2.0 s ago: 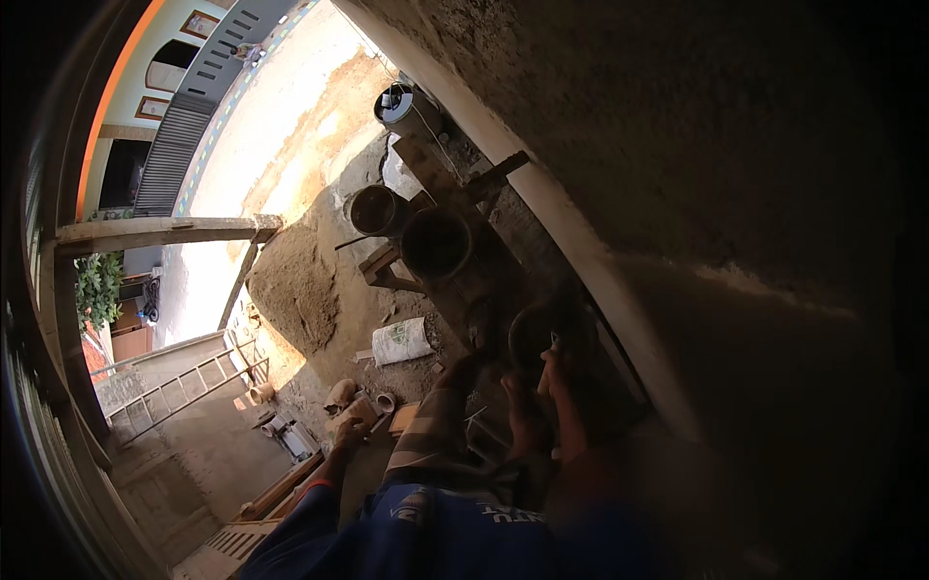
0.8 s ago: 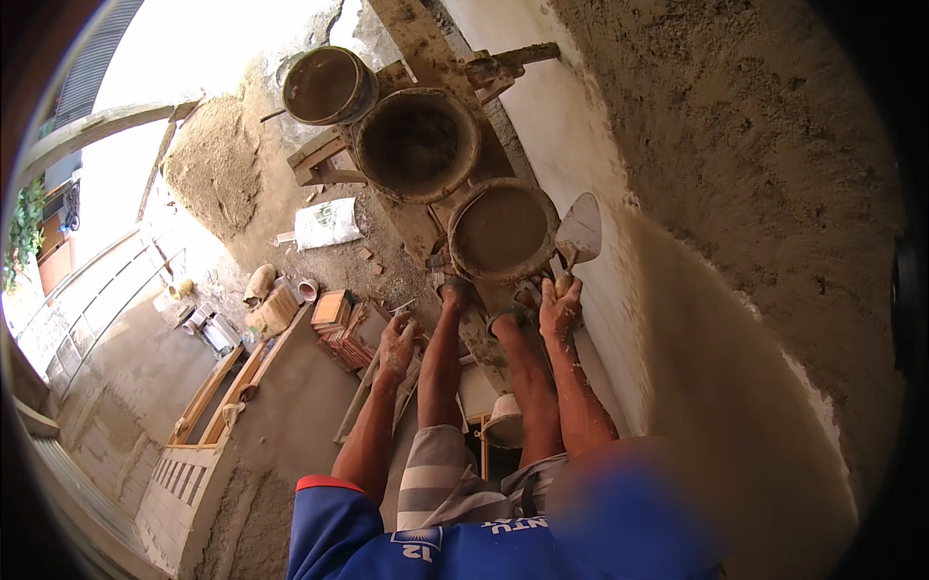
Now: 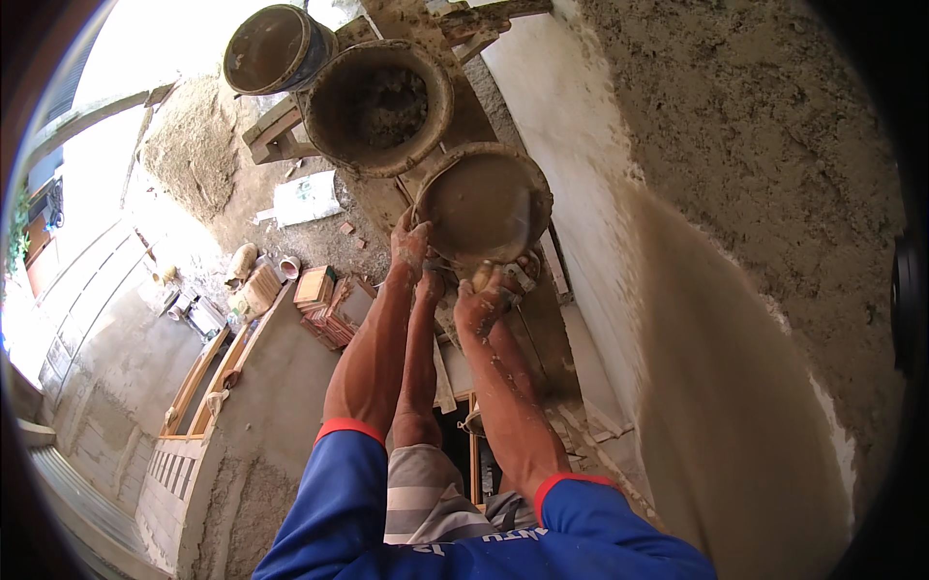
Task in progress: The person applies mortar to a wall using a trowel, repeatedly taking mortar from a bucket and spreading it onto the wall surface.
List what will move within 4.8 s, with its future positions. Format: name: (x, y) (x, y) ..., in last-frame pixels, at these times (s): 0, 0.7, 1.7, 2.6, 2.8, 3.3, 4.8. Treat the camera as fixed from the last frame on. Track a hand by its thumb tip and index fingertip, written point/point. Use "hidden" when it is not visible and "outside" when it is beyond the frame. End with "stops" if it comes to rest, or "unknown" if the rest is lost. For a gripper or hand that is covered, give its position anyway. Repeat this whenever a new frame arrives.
steel trowel with wooden handle: (508, 246) (538, 236) (526, 199) (501, 183) (505, 188) (510, 180) (504, 246)
smaller mortar-coated bucket: (483, 206) (493, 206) (513, 204) (503, 205) (509, 199) (494, 202) (466, 213)
left hand: (426, 225)/(419, 211) (423, 229)/(422, 218) (431, 234)/(427, 224) (450, 253)/(446, 238) (453, 248)/(450, 233) (430, 233)/(430, 216) (444, 250)/(425, 231)
right hand: (467, 283)/(499, 271) (531, 286)/(543, 260) (539, 267)/(540, 241) (534, 239)/(535, 218) (523, 221)/(524, 204) (520, 204)/(520, 200) (503, 265)/(505, 260)

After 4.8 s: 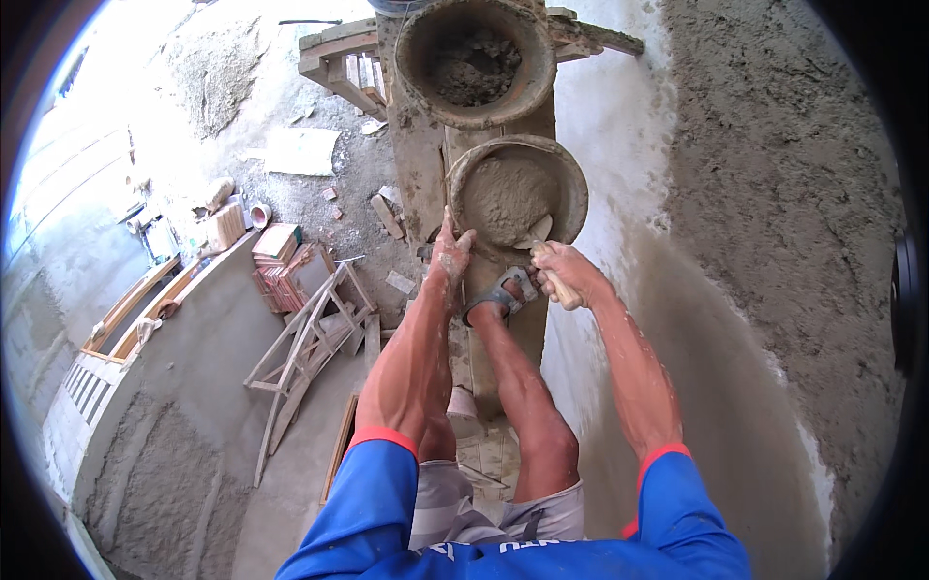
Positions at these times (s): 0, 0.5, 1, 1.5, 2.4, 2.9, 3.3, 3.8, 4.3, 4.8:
steel trowel with wooden handle: (540, 244) (516, 203) (533, 197) (567, 188) (544, 180) (536, 210) (526, 202) (531, 202) (529, 213) (552, 231)
blue water bucket: (399, 4) (399, 4) (399, 4) (399, 4) (399, 4) (399, 4) outside outside (306, 25) (350, 249)
left hand: (468, 230)/(453, 204) (464, 274)/(436, 254) (445, 271)/(429, 254) (452, 310)/(441, 293) (450, 299)/(440, 284) (393, 165)/(375, 159) outside outside (264, 77)/(263, 59) (300, 297)/(293, 246)
right hand: (534, 261)/(535, 258) (532, 249)/(535, 240) (543, 241)/(545, 223) (572, 218)/(573, 214) (554, 223)/(555, 215) (557, 259)/(559, 252) (546, 246)/(547, 238) (542, 250)/(549, 238) (531, 256)/(536, 247) (559, 289)/(563, 273)

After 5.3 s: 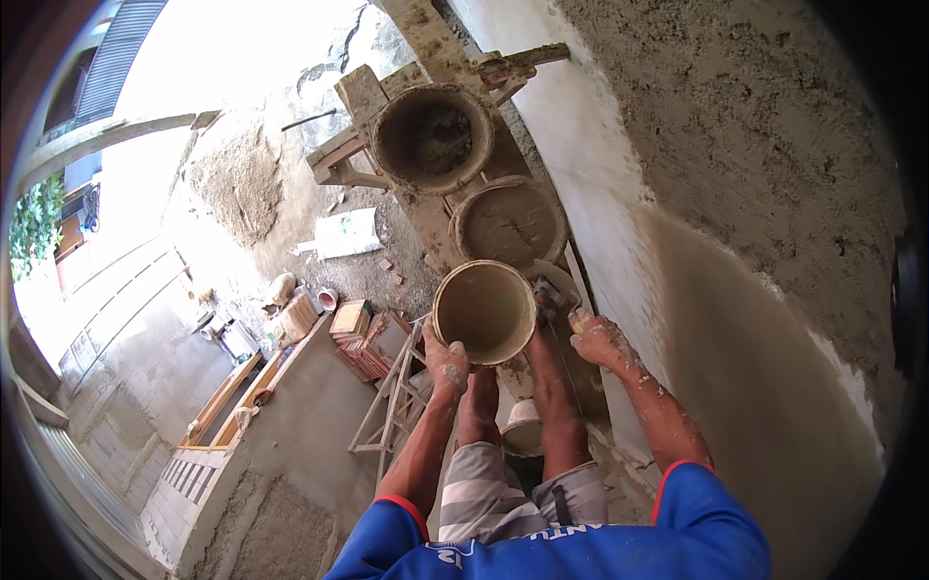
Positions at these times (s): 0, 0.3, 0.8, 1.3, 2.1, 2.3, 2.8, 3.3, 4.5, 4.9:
steel trowel with wooden handle: (560, 290) (573, 291) (579, 300) (571, 300) (572, 297) (558, 292) (557, 260) (530, 265) (540, 251) (539, 227)
blue water bucket: (483, 312) (493, 302) (493, 302) (491, 299) (494, 298) (483, 298) (477, 300) (422, 305) (333, 106) (333, 106)
left hand: (451, 343)/(434, 312) (462, 328)/(440, 300) (457, 324)/(446, 304) (463, 318)/(446, 301) (462, 319)/(449, 304) (453, 317)/(442, 301) (449, 325)/(433, 307) (405, 347)/(386, 321) (333, 129)/(320, 136) (343, 125)/(329, 127)
right hand: (575, 337)/(583, 319) (582, 343)/(588, 325) (586, 350)/(593, 330) (580, 351)/(588, 330) (573, 343)/(587, 325) (565, 338)/(577, 317) (565, 297)/(574, 282) (521, 266)/(525, 272) (558, 292)/(560, 265) (562, 249)/(553, 234)

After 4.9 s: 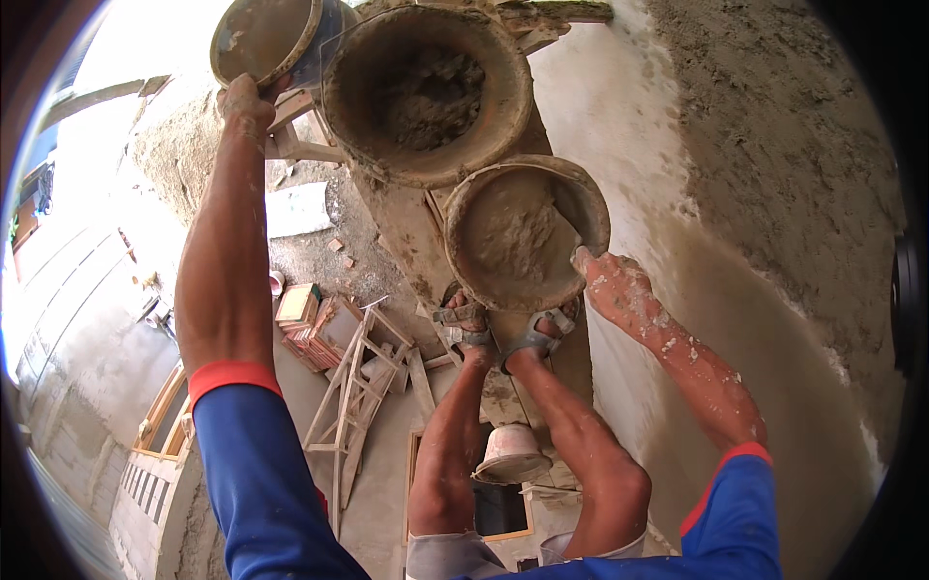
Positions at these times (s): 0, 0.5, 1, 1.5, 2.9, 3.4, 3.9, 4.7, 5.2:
steel trowel with wooden handle: (568, 239) (547, 271) (568, 253) (598, 195) (605, 256) (553, 241) (572, 232) (557, 250) (548, 262)
left hand: (286, 68)/(266, 73) (267, 57)/(251, 64) (272, 71)/(270, 65) (264, 60)/(271, 63) (258, 71)/(263, 72) (270, 58)/(273, 66) (349, 178)/(317, 159) (472, 293)/(461, 265) (502, 270)/(499, 241)
right hand: (596, 274)/(586, 251) (577, 305)/(566, 274) (597, 309)/(595, 272) (639, 253)/(627, 222) (623, 309)/(615, 273) (627, 294)/(609, 265) (591, 245)/(586, 237) (587, 280)/(572, 255) (585, 308)/(577, 275)

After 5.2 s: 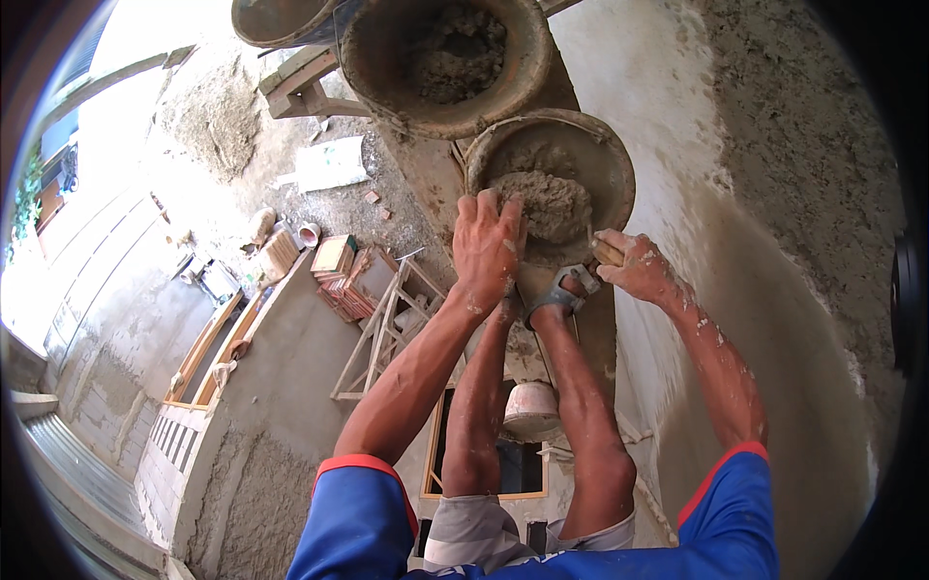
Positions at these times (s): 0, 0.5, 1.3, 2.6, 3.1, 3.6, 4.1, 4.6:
steel trowel with wooden handle: (569, 220) (586, 238) (586, 219) (599, 179) (565, 225) (579, 215) (594, 167) (558, 203)
left hand: (520, 226)/(517, 197) (557, 222)/(565, 199) (514, 226)/(508, 213) (359, 330)/(326, 329) (478, 333)/(453, 315) (542, 374)/(520, 348) (598, 383)/(582, 359) (601, 386)/(585, 362)
right hand: (604, 270)/(598, 236) (610, 290)/(609, 257) (629, 293)/(628, 259) (622, 225)/(620, 210) (576, 249)/(572, 231) (632, 277)/(625, 241) (600, 204)/(603, 196) (589, 252)/(582, 223)

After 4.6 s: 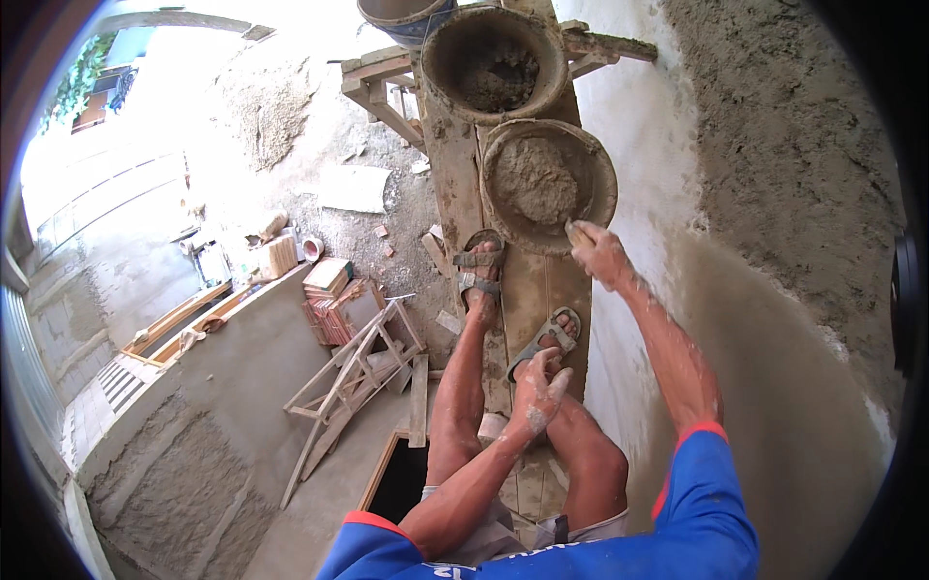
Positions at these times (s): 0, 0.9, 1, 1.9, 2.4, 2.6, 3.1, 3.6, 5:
steel trowel with wooden handle: (555, 203) (561, 221) (566, 228) (566, 219) (594, 195) (619, 189) (563, 212) (583, 209) (563, 219)
left hand: (570, 372)/(558, 349) (576, 387)/(567, 366) stops
right hand: (574, 248)/(572, 227) (571, 244)/(571, 240) (579, 252)/(577, 240) (565, 238)/(568, 240) (629, 255)/(631, 230) (640, 233)/(645, 214) (580, 250)/(595, 240) (606, 265)/(624, 251) (575, 242)/(579, 230)

